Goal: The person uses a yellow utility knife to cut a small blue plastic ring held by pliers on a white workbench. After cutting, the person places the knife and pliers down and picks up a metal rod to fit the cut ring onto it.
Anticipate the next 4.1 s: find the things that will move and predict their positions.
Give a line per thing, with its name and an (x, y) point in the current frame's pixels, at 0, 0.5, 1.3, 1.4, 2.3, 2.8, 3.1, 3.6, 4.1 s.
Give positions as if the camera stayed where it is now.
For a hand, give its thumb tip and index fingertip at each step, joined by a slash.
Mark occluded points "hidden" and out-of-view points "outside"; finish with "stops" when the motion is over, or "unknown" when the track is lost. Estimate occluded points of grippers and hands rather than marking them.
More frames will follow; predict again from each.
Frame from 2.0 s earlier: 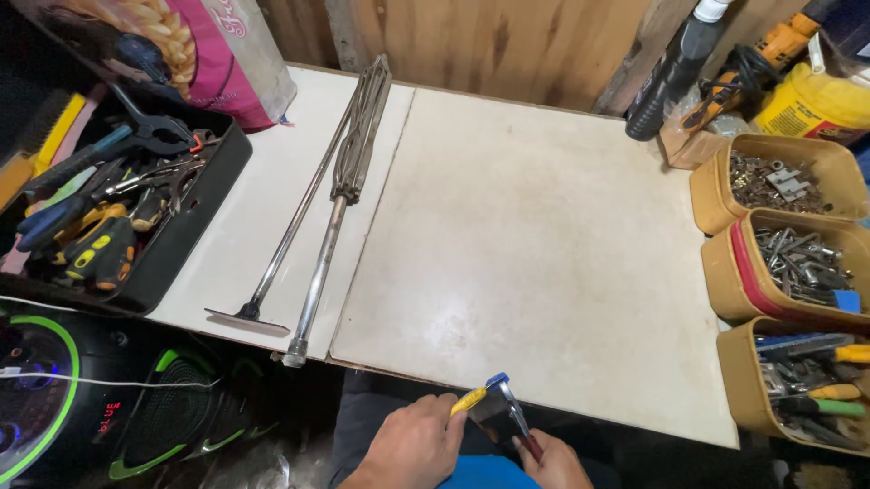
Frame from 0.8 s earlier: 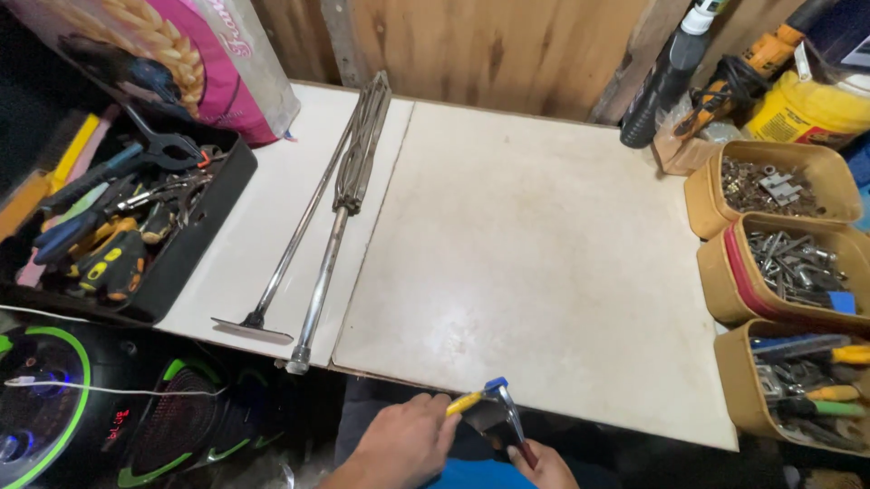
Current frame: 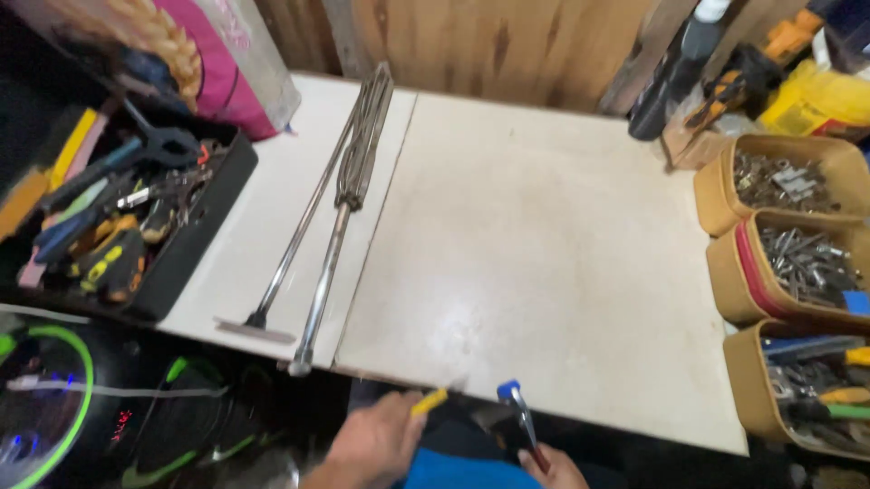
yellow utility knife: (428, 403) (454, 411) (459, 410) (460, 408) (460, 409) (471, 406) (464, 408) (470, 406) (459, 408)
left hand: (423, 418)/(421, 394) (447, 421)/(449, 396) (453, 418)/(456, 394) (452, 418)/(456, 392) (454, 418)/(456, 393) (468, 417)/(470, 403) (459, 421)/(452, 416) (465, 418)/(457, 412) (455, 422)/(445, 420)

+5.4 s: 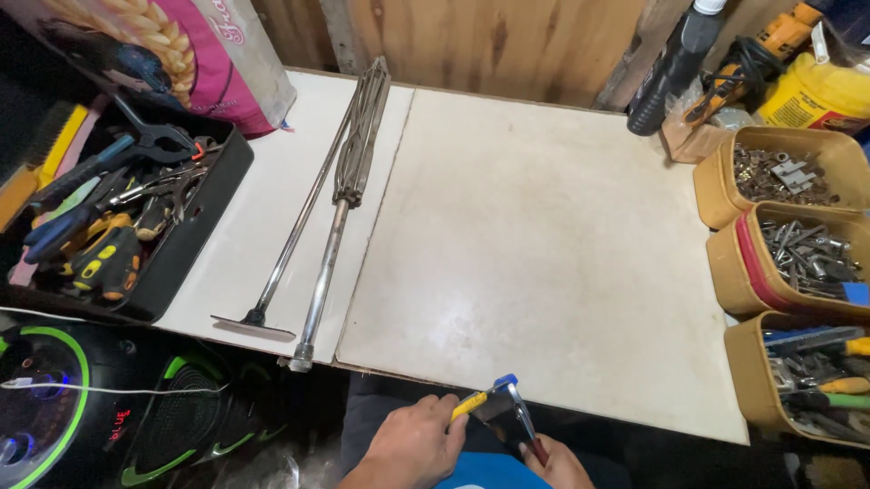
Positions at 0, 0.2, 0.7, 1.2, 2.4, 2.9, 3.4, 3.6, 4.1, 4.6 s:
yellow utility knife: (468, 405) (470, 406) (481, 399) (469, 404) (484, 364) (486, 358) (489, 361) (489, 358) (485, 357) (462, 374)
left hand: (464, 420)/(455, 413) (466, 421)/(453, 421) (478, 415)/(461, 413) (465, 422)/(448, 421) (508, 405)/(509, 371) (509, 399)/(512, 364) (505, 395)/(515, 365) (505, 392)/(513, 364) (496, 388)/(506, 361) (470, 386)/(468, 362)
right hand: (517, 443)/(528, 462) (520, 447)/(526, 463) (520, 445)/(524, 462) (516, 445)/(524, 459) (539, 450)/(545, 430) (533, 445)/(536, 400) (533, 450)/(532, 402) (530, 448)/(527, 411) (532, 450)/(532, 446) (529, 447)/(540, 455)

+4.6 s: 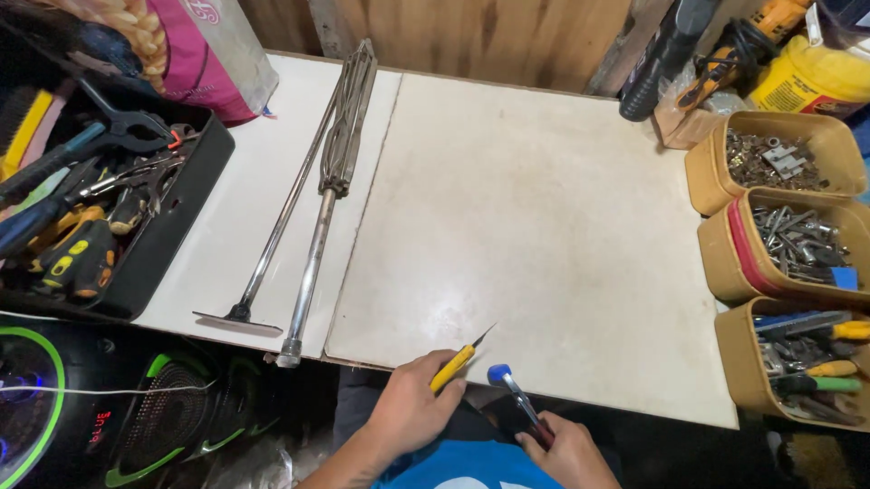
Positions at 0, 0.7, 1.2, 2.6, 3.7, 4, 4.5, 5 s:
yellow utility knife: (454, 367) (447, 395) (448, 395) (449, 392) (455, 386) (464, 389) (459, 392) (466, 391)
left hand: (462, 379)/(460, 355) (442, 401)/(449, 393) (443, 401)/(448, 382) (444, 399)/(449, 379) (447, 397)/(452, 381) (457, 403)/(452, 395) (449, 407)/(444, 396) (459, 409)/(450, 397)

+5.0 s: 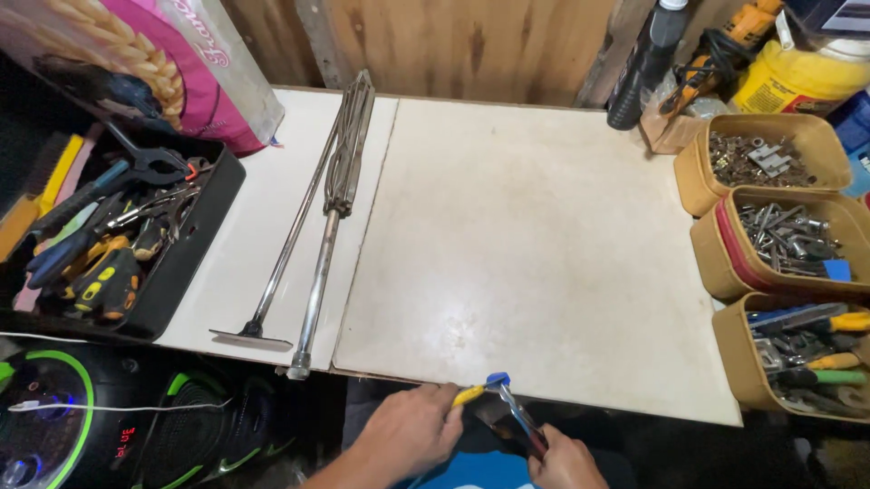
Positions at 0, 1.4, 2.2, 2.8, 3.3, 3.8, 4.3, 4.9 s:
yellow utility knife: (468, 395) (452, 401) (471, 364) (482, 370) (484, 370) (485, 363) (445, 383) (447, 396)
left hand: (461, 412)/(453, 402) (444, 419)/(440, 402) (494, 403)/(492, 374) (501, 403)/(510, 379) (497, 399)/(506, 380) (495, 391)/(496, 382) (443, 390)/(443, 374) (444, 402)/(445, 395)
right hand: (536, 459)/(540, 451) (525, 457)/(534, 452) (559, 449)/(566, 425) (555, 451)/(560, 390) (536, 452)/(539, 399) (537, 449)/(521, 427) (521, 437)/(530, 444) (527, 438)/(546, 456)

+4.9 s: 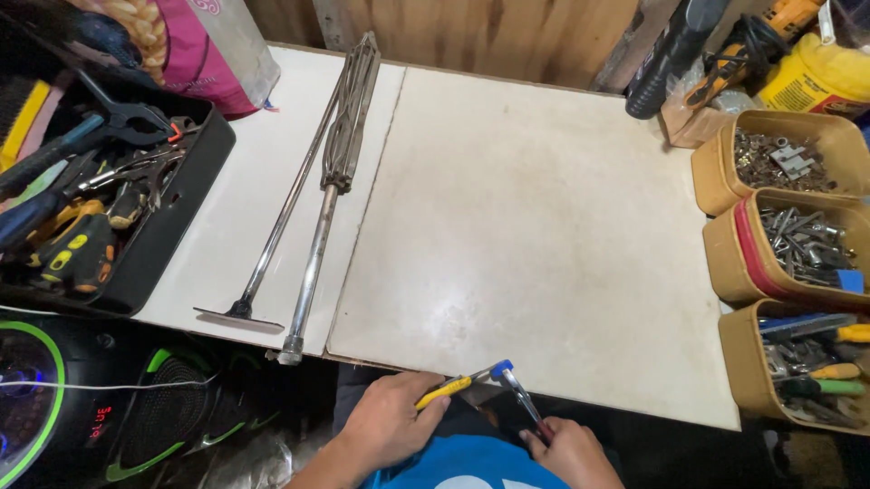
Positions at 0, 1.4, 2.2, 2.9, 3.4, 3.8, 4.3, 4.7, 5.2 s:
yellow utility knife: (447, 391) (459, 385) (474, 387) (468, 390) (460, 394) (469, 390) (469, 386) (471, 384) (493, 345)
left hand: (445, 398)/(445, 390) (454, 396)/(450, 393) (469, 401)/(462, 392) (463, 404)/(455, 396) (458, 407)/(460, 386) (467, 403)/(466, 388) (466, 397)/(450, 413) (467, 396)/(455, 411) (505, 379)/(509, 346)
right hand: (523, 433)/(541, 452) (505, 440)/(526, 454) (510, 443)/(519, 453) (512, 440)/(518, 454) (538, 436)/(545, 432) (538, 437)/(550, 437) (541, 443)/(560, 442) (542, 445)/(559, 441) (539, 440)/(553, 426)

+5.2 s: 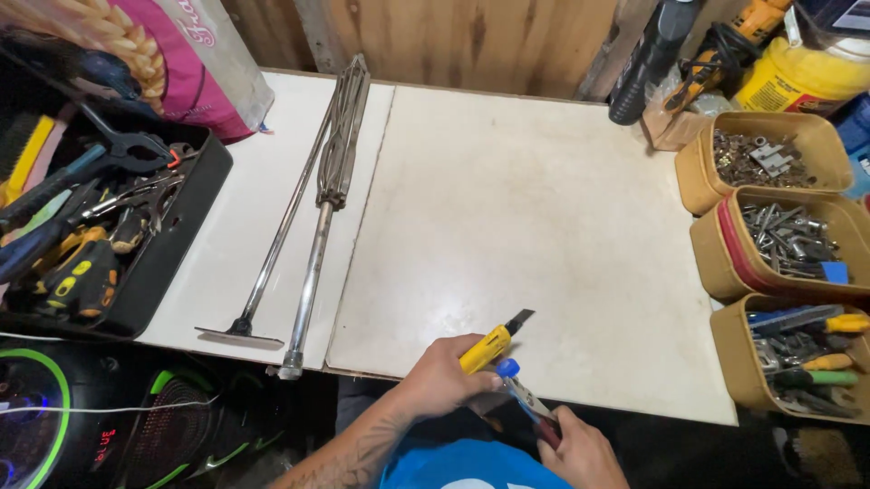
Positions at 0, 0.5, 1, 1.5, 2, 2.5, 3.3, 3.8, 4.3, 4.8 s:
yellow utility knife: (487, 349) (491, 348) (485, 347) (484, 346) (446, 365) (458, 393) stops
small blue plastic ring: (507, 368) (510, 374) (503, 373) (501, 369) (496, 373) (496, 374) (497, 374) (496, 376) (491, 379) (490, 380)
left hand: (499, 382)/(502, 350) (502, 386)/(516, 350) (497, 384)/(508, 347) (496, 379)/(506, 341) (445, 371)/(449, 357) (451, 404)/(457, 387) (457, 409)/(457, 396) stops
right hand: (540, 444)/(553, 429) (530, 446)/(521, 413) (526, 444)/(517, 418) (522, 435)/(515, 437) (515, 441)/(524, 455) (519, 443)/(528, 454) (516, 435)/(531, 458) (518, 436)/(536, 461) (513, 434)/(523, 458) (511, 437)/(519, 461)

